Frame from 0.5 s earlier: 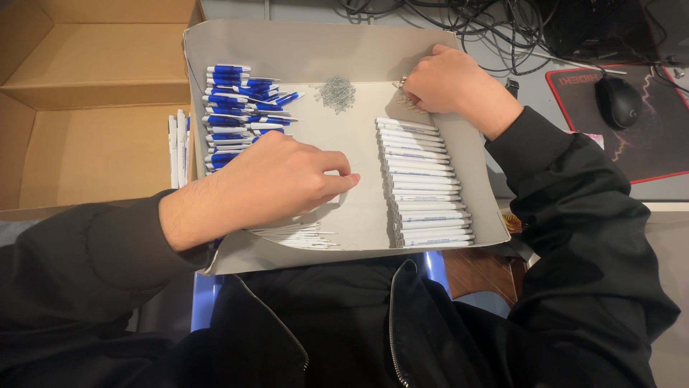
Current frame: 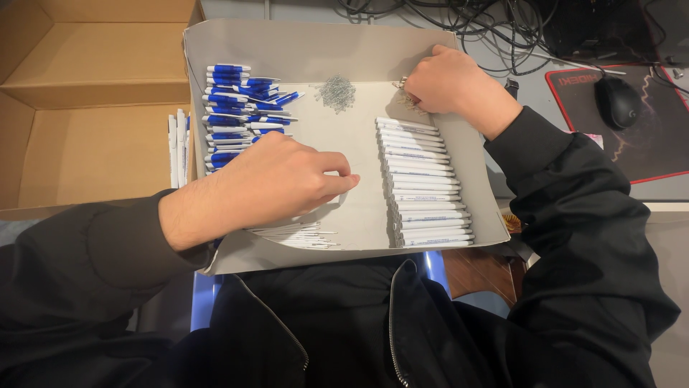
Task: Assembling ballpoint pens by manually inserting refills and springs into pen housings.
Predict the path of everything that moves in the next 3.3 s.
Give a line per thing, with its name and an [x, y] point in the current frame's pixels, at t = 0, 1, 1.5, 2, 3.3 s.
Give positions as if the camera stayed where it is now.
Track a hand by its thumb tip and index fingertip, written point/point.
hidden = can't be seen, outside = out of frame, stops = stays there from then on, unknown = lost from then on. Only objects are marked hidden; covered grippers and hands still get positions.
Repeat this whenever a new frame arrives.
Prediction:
left hand: [319, 179]/[344, 180] [321, 179]/[342, 181] [322, 181]/[344, 180] [324, 181]/[343, 181] [352, 191]/[348, 186]
right hand: [427, 94]/[438, 102] [424, 81]/[428, 90] [431, 81]/[435, 90] [422, 82]/[428, 83] [363, 180]/[357, 186]

